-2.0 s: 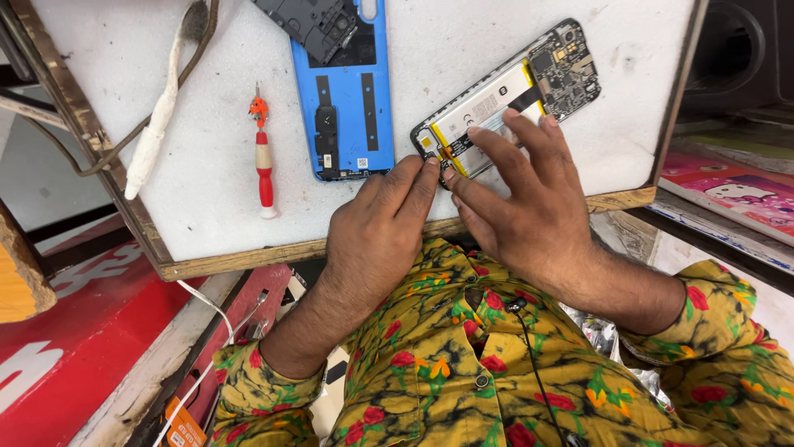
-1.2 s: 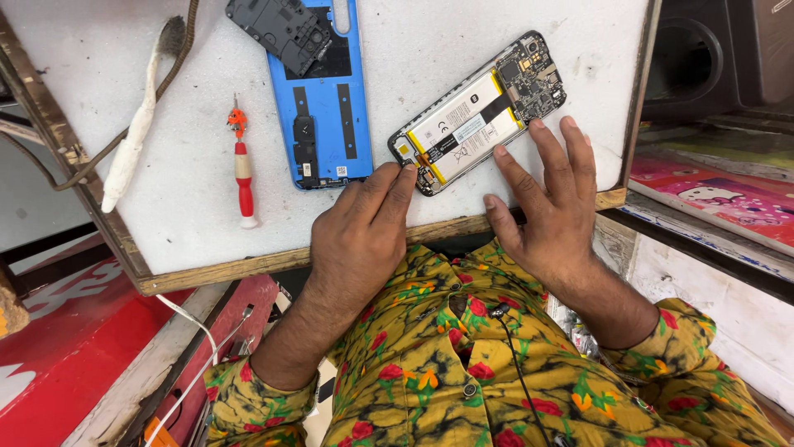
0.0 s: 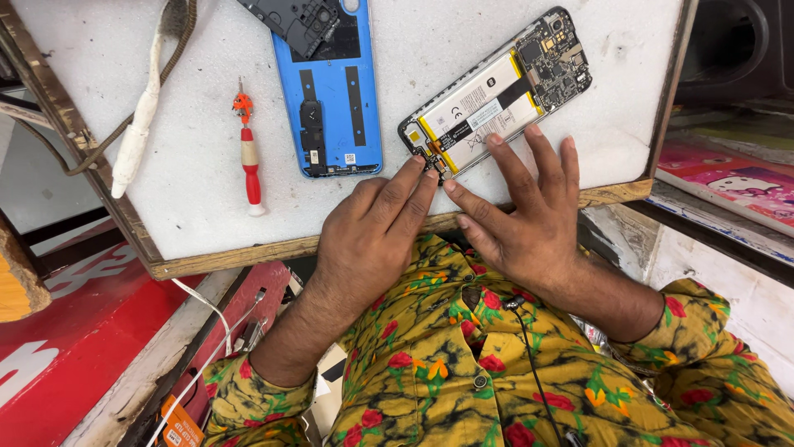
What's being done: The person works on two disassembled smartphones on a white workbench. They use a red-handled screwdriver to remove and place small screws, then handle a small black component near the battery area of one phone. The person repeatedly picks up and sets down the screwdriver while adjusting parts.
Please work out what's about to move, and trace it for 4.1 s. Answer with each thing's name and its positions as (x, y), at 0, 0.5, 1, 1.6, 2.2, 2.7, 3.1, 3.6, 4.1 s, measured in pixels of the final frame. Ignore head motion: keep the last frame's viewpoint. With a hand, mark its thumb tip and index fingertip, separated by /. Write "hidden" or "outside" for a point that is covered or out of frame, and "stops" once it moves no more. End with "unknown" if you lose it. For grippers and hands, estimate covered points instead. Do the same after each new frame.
opened smartphone with exposed battery: (495, 96) (490, 98) (488, 101) (488, 94) (487, 80) (485, 77) (492, 72) (493, 78) (495, 83)
left hand: (406, 216)/(427, 173) (402, 217)/(427, 174) (403, 216)/(429, 175) (407, 216)/(426, 176) (406, 206)/(426, 164) (404, 204)/(426, 157) (408, 197)/(425, 151) (422, 194)/(439, 157) (420, 199)/(433, 159)
right hand: (461, 219)/(450, 188) (446, 227)/(440, 189) (447, 232)/(438, 187) (455, 230)/(450, 185) (449, 222)/(441, 175) (444, 232)/(438, 175) (452, 228)/(444, 171) (450, 231)/(447, 178) (450, 237)/(445, 181)

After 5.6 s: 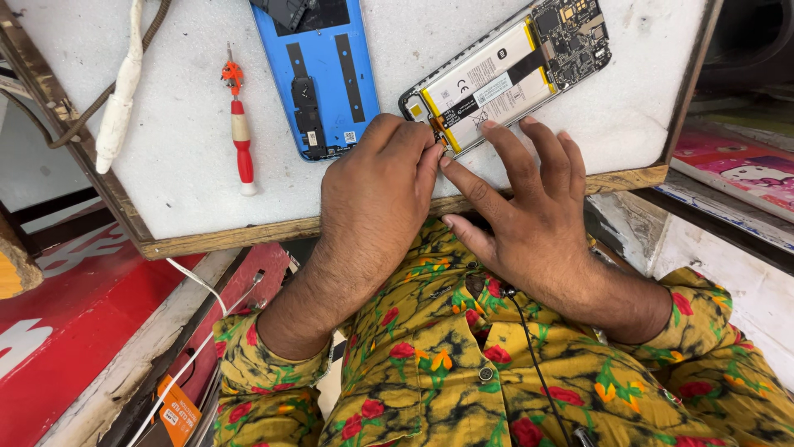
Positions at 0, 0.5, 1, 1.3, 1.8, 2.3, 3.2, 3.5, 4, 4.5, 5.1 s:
opened smartphone with exposed battery: (504, 73) (509, 66) (508, 59) (505, 65) (502, 22) (499, 18) (499, 18) (499, 18) (499, 18) (499, 18) (489, 27)
small black speaker module: (306, 115) (306, 115) (306, 115) (306, 115) (306, 115) (313, 108) (264, 113) (264, 116) (268, 124) (278, 119) (362, 138)
left hand: (438, 153)/(424, 142) (444, 146)/(431, 133) (446, 141)/(431, 128) (453, 173)/(435, 104) (434, 146)/(401, 97) (335, 116)/(318, 61) (282, 116)/(281, 101) (283, 112)/(284, 100) (298, 116)/(296, 117) (299, 118)/(298, 117) (403, 164)/(392, 122)
right hand: (448, 222)/(445, 166) (456, 215)/(452, 160) (464, 213)/(459, 159) (516, 165)/(520, 133) (500, 143)/(525, 62) (475, 123)/(468, 85) (340, 88)/(298, 55) (325, 109)/(306, 71) (327, 114)/(320, 88) (328, 72)/(310, 47) (407, 141)/(417, 125)

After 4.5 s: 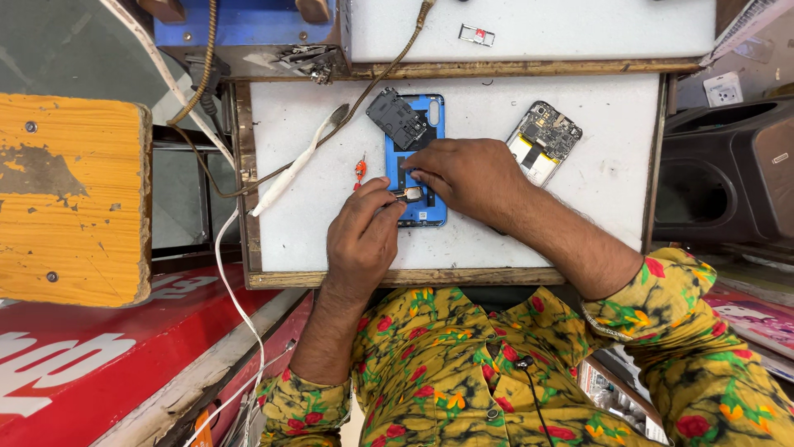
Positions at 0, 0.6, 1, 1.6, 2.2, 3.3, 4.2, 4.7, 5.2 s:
opened smartphone with exposed battery: (531, 161) (526, 167) (532, 169) (518, 178) (532, 173) (525, 180) (524, 176) stops
small black speaker module: (406, 195) (444, 215) (471, 229) (483, 253) (486, 229) (496, 248) (512, 241) stops
left hand: (396, 205)/(399, 203) (463, 242)/(463, 210) (467, 226)/(464, 202) (474, 240)/(481, 236) (472, 208)/(481, 206) (482, 261)/(485, 234) (502, 250)/(506, 227) (478, 271)/(494, 238) (478, 273)/(490, 238)
right hand: (419, 181)/(410, 166) (468, 227)/(475, 218) (555, 226)/(571, 194) (533, 254)/(535, 210) (507, 266)/(515, 228) (525, 267)/(526, 248) (532, 256)/(534, 245) stops

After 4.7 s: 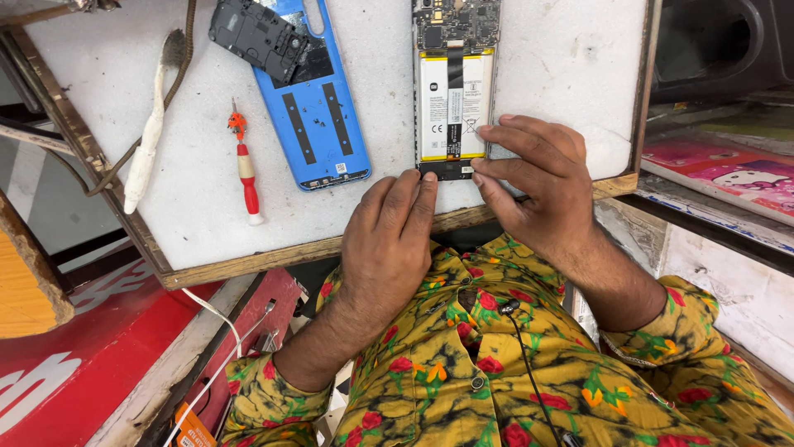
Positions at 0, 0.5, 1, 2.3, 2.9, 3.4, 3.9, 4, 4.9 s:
opened smartphone with exposed battery: (454, 79) (456, 79) (449, 77) (475, 86) (439, 83) (432, 61) (428, 55) stops
small black speaker module: (448, 170) (448, 169) (452, 169) (461, 176) (454, 159) (441, 144) stops
red-handled screwdriver: (246, 165) (246, 165) (246, 165) (246, 165) (246, 165) (246, 165) (257, 159) (247, 154) (299, 178)
left hand: (416, 216)/(425, 174) (417, 218)/(422, 173) (430, 212)/(425, 172) (440, 177)/(428, 162) (428, 157)/(408, 109) (251, 187)/(227, 170) (264, 179)/(243, 181) (256, 174)/(240, 178) (278, 191)/(273, 182)
right hand: (478, 178)/(479, 168) (481, 179)/(481, 169) (510, 173)/(518, 140) (478, 165)/(474, 112) (458, 170)/(483, 92) (452, 155)/(468, 108) (469, 161)/(459, 149) (476, 174)/(467, 170) outside

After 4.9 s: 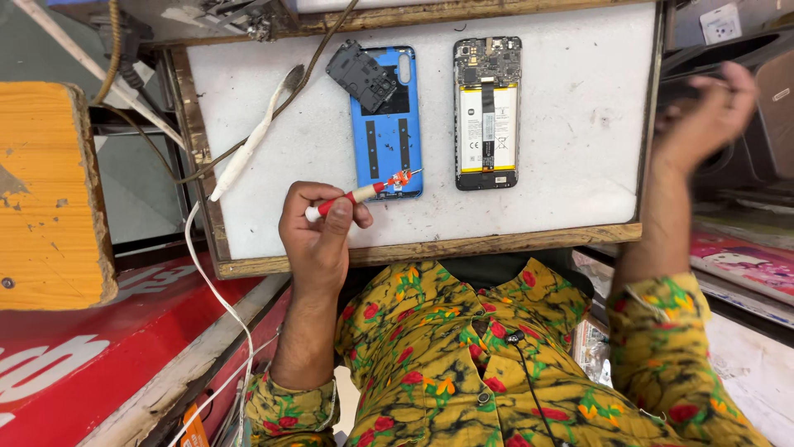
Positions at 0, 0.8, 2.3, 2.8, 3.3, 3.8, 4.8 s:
red-handled screwdriver: (363, 194) (369, 193) (377, 179) (376, 177) (383, 181) (382, 185) (385, 193)
left hand: (344, 202)/(338, 196) (352, 203)/(347, 195) (370, 198)/(358, 191) (374, 196)/(360, 187) (382, 198)/(371, 188) (382, 198)/(371, 190) (396, 203)/(381, 200)
right hand: (734, 56)/(739, 49) (638, 31)/(639, 20) (413, 167)/(419, 157) (415, 171)/(419, 159) (416, 167)/(403, 164) (414, 172)/(408, 162) (424, 180)/(411, 164)

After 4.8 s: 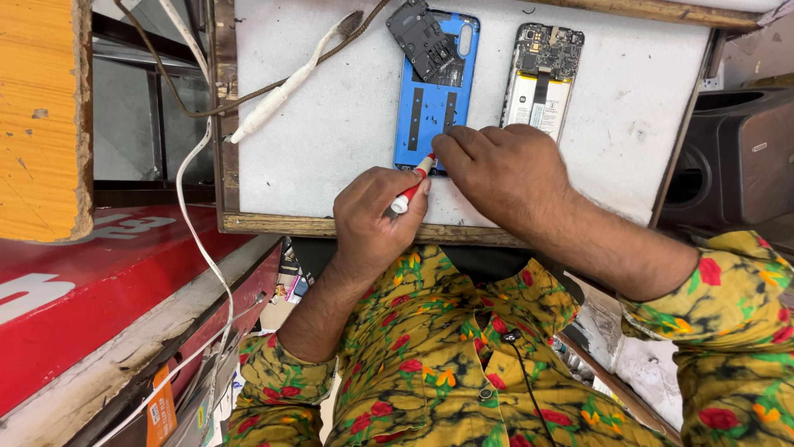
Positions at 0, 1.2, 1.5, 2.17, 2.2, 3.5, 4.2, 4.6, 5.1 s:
red-handled screwdriver: (421, 171) (410, 166) (413, 168) (416, 170) (417, 170) (390, 158) (386, 155) (391, 156) (399, 164)
left hand: (426, 184)/(415, 178) (393, 182)/(381, 164) (401, 182)/(389, 166) (413, 183)/(403, 170) (413, 184)/(404, 171) (374, 161)/(356, 146) (369, 155)/(353, 143) (373, 160)/(355, 144) (386, 168)/(367, 150)
right hand: (458, 165)/(450, 145) (455, 163)/(454, 143) (446, 166)/(448, 151) (441, 164)/(447, 149) (441, 165)/(446, 149) (444, 164)/(449, 150) (448, 164)/(447, 147) (448, 156)/(455, 149) (449, 167)/(453, 159)

